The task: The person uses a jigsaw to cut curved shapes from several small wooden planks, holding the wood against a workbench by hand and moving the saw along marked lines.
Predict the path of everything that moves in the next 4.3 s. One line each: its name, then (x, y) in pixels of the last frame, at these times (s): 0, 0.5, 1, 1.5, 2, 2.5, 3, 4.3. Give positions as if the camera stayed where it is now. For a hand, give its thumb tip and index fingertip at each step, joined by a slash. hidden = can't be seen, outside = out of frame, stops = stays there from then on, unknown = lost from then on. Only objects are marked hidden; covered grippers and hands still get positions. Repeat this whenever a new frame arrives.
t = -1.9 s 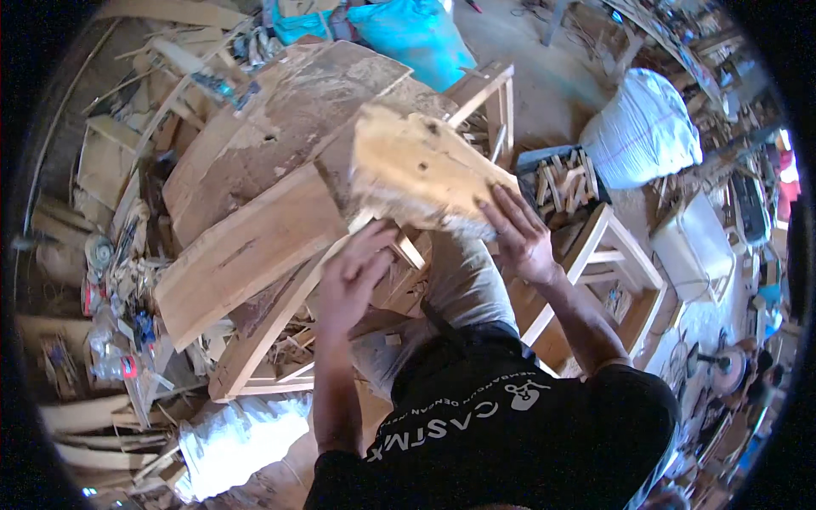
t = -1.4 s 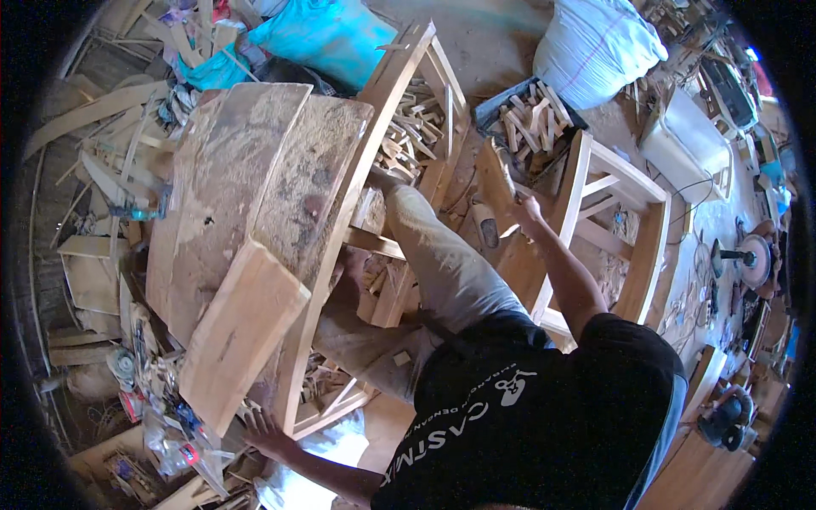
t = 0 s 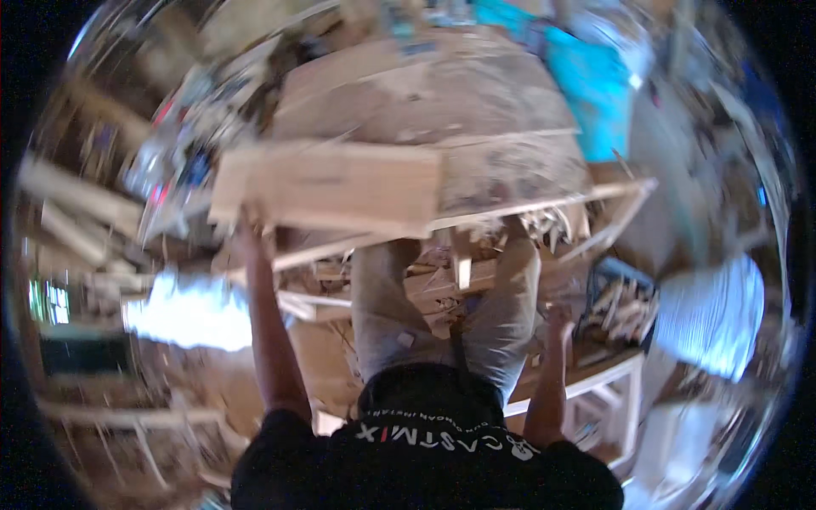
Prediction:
wide wooden plank with marked curves: (328, 187) (341, 190) (362, 191) (386, 183) (396, 152) (398, 144) (412, 151) (393, 132)
left hand: (223, 229)/(219, 222) (239, 190)/(218, 181) (255, 185)/(243, 161) (292, 135)/(277, 112) (312, 115)/(303, 100) (359, 74)/(356, 61) (282, 74)/(266, 66) (301, 103)/(298, 90)
right hand: (547, 298)/(544, 296) (551, 248)/(551, 229) (470, 104)/(468, 95) (479, 198)/(501, 165) (484, 139)/(496, 112) (475, 126)/(491, 99) (482, 129)/(498, 102) (478, 105)/(484, 79)

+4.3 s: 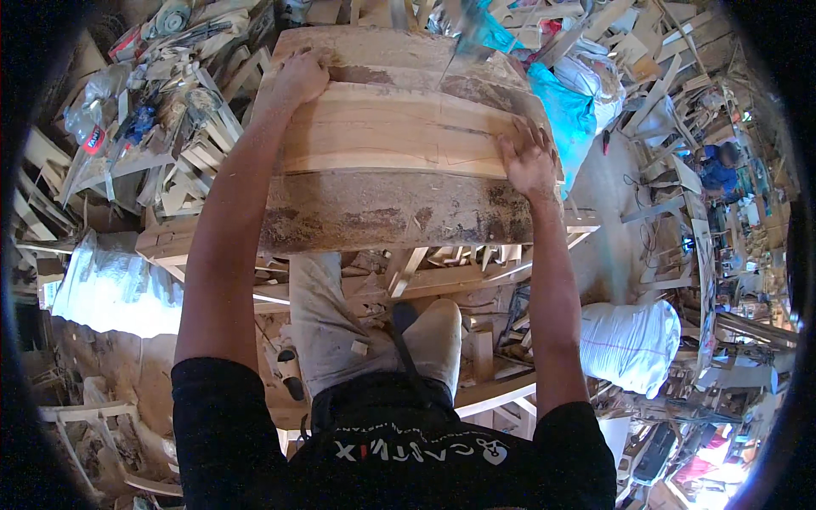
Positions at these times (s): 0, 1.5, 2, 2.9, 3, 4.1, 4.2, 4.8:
left hand: (325, 67)/(326, 51) (322, 66)/(317, 52) (321, 61)/(318, 48) (320, 61)/(310, 49) stops
right hand: (506, 140)/(520, 119) (509, 135)/(519, 117) (509, 131)/(518, 112) (507, 125)/(515, 105) (505, 124)/(513, 104) (510, 118)/(516, 102) stops

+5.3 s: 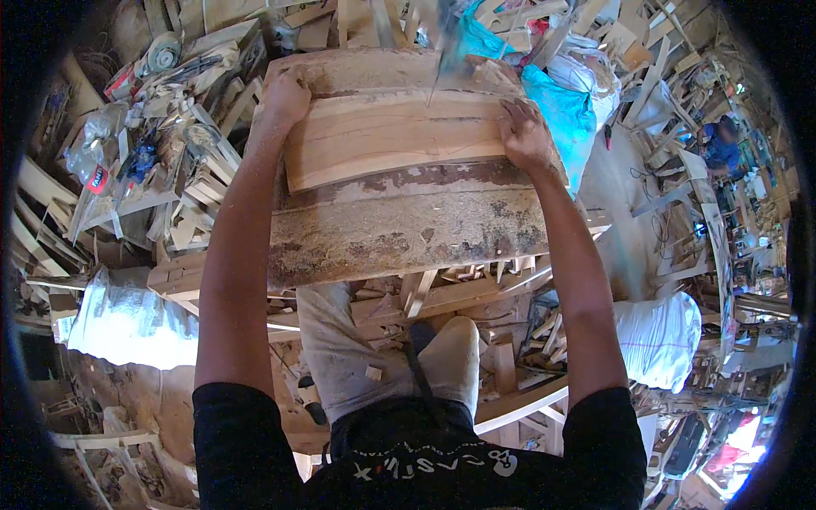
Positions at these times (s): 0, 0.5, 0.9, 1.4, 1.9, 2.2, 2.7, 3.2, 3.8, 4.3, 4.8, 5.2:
wide wooden plank with marked curves: (405, 133) (405, 131) (407, 130) (405, 125) (405, 123) (403, 120) (404, 119) (401, 116) (403, 113) (407, 113) (400, 114) (400, 112)
left hand: (300, 84)/(298, 71) (298, 79)/(294, 71) (301, 74)/(295, 70) (300, 73)/(298, 62) (300, 69)/(298, 58) (296, 71)/(297, 60) (296, 71)/(299, 58) (292, 74)/(296, 57) (293, 69)/(296, 53) (382, 151)/(365, 91) (388, 156)/(367, 96) (390, 155)/(369, 95)
right hand: (504, 120)/(506, 102) (503, 117)/(505, 99) (503, 117)/(505, 98) (504, 115)/(505, 97) (499, 113)/(500, 94) (500, 111)/(501, 93) (503, 111)/(501, 91) (499, 109)/(499, 87) (497, 105)/(497, 85) (471, 101)/(482, 83) (461, 96)/(469, 77) (461, 93)/(468, 73)

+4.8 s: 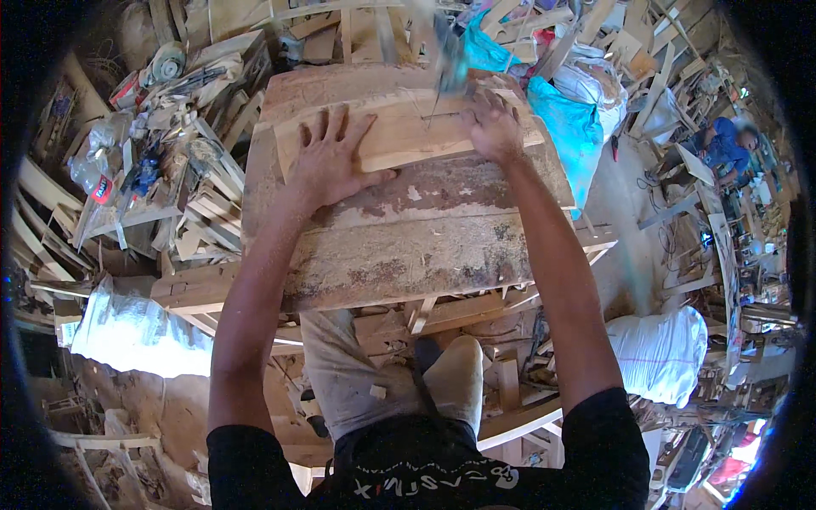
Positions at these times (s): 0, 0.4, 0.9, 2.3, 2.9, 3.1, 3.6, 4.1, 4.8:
wide wooden plank with marked curves: (402, 133) (401, 131) (395, 127) (416, 114) (415, 116) (414, 117) (411, 112) stops
left hand: (389, 177)/(367, 115) (391, 176)/(369, 114) (389, 173)/(366, 113) (369, 146)/(371, 92) (369, 145)/(369, 92) (367, 141)/(368, 89) (369, 141)/(367, 88) (365, 139)/(362, 87) (364, 133)/(362, 85)
right hand: (464, 112)/(472, 93) (464, 110)/(471, 88) (458, 108)/(465, 89) (463, 129)/(481, 102) (460, 125)/(478, 97) (459, 123)/(475, 97) (459, 118)/(475, 92) (459, 115)/(472, 90) (459, 111)/(477, 84)

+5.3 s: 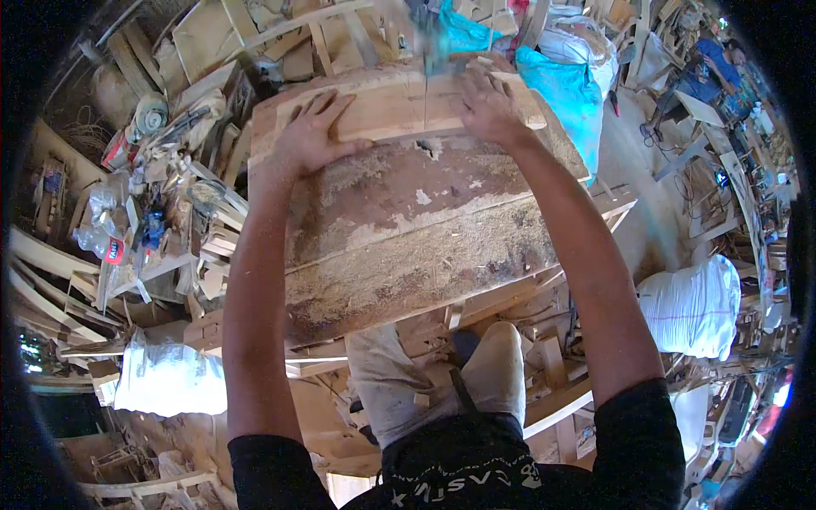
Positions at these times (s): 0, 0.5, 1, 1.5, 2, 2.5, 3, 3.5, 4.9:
wide wooden plank with marked curves: (400, 110) (384, 102) (315, 148) (316, 167) (313, 169) (274, 164) (308, 183) (303, 223) (384, 277)
short pale plank piece with dark streak: hidden hidden (478, 98) (468, 88) (544, 199) (594, 329) (550, 424) (548, 411) hidden
left hand: (362, 146)/(348, 97) (368, 142)/(349, 93) (340, 170)/(302, 131) (336, 181)/(296, 151) (317, 181)/(288, 156) (248, 171)/(238, 154) (276, 190)/(259, 177) (271, 268)/(248, 239) (307, 333)/(286, 314)
right hand: (452, 101)/(459, 76) (452, 99)/(462, 73) (487, 106)/(497, 85) (489, 84)/(489, 56) (572, 205)/(602, 196) (602, 354)/(586, 356) (544, 429)/(531, 440) (531, 401)/(537, 410) (444, 378)/(438, 361)

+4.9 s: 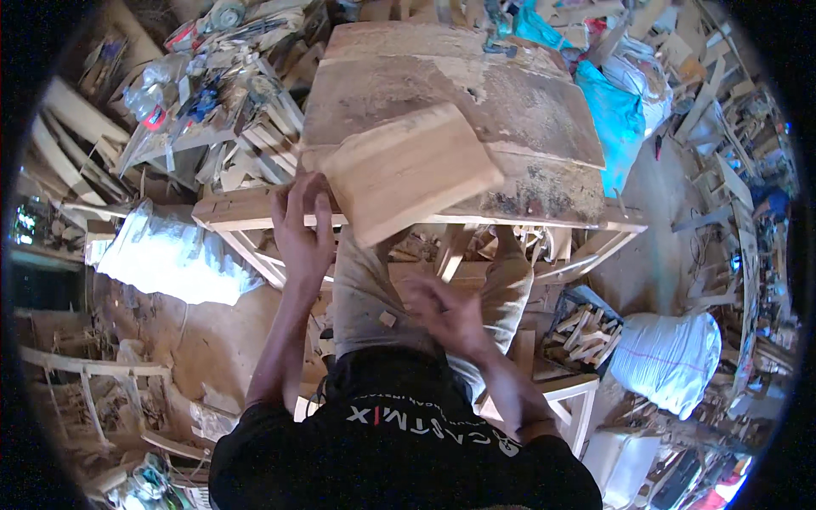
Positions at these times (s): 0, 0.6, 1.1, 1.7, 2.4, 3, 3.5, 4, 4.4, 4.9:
wide wooden plank with marked curves: (408, 172) (446, 176) (436, 161) (446, 142) (450, 140) (457, 142) (457, 141) (459, 140) stops
left hand: (325, 199)/(313, 177) (414, 108)/(409, 86) (448, 80)/(443, 59) (462, 71)/(453, 54) (455, 72)/(450, 53) (459, 75)/(452, 52) (458, 71)/(451, 51) (458, 69)/(454, 50) (454, 64)/(451, 49) (456, 60)/(449, 51)
right hand: (429, 285)/(429, 267) (447, 300)/(457, 270) (450, 210)/(480, 170) (445, 169)/(490, 136) (461, 159)/(492, 130) (478, 158)/(499, 127) (478, 156)/(500, 126) (480, 154)/(501, 124) (476, 150)/(497, 121) (478, 145)/(500, 118)

